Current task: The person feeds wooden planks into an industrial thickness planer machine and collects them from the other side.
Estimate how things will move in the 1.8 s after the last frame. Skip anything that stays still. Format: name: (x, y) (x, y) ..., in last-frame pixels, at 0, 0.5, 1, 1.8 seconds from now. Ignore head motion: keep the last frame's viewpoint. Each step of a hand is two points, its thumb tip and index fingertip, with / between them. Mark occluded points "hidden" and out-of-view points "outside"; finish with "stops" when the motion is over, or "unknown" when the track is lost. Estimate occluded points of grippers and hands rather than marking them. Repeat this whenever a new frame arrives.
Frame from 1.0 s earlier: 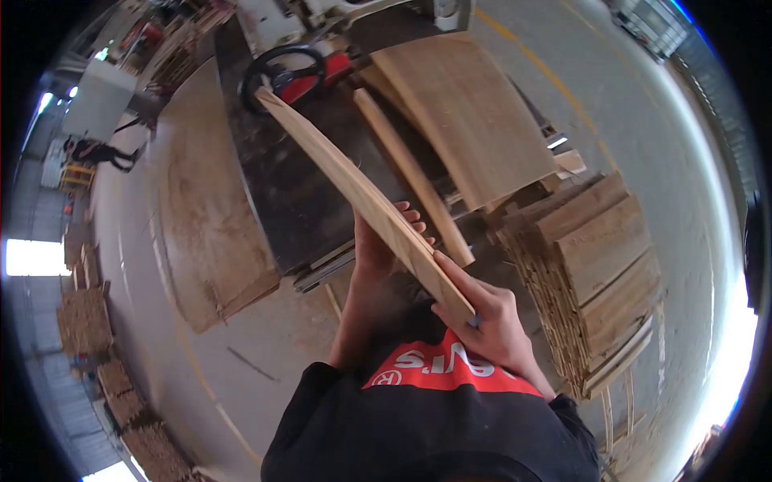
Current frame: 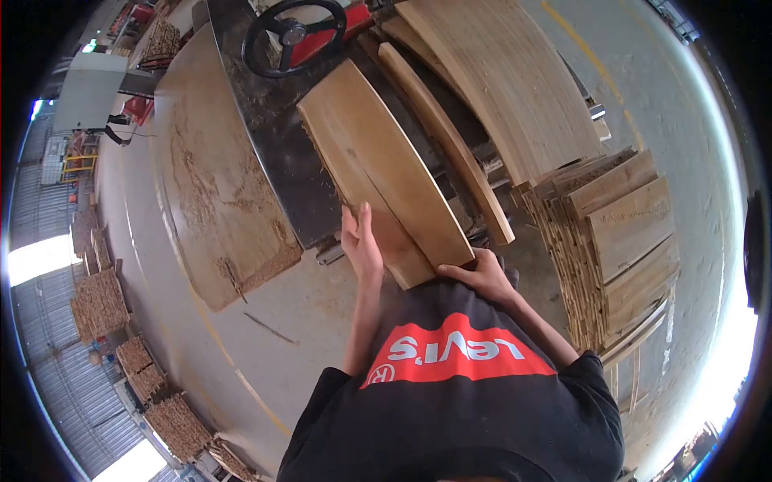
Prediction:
wide wooden plank: (381, 175) (376, 132) (354, 100) (335, 69)
left hand: (362, 205)/(355, 195) (393, 173)/(353, 169) (374, 125)/(323, 121) (309, 109)/(280, 101)
right hand: (443, 269)/(445, 263) (442, 220)/(441, 231) (408, 160)/(406, 184) (368, 106)/(371, 118)

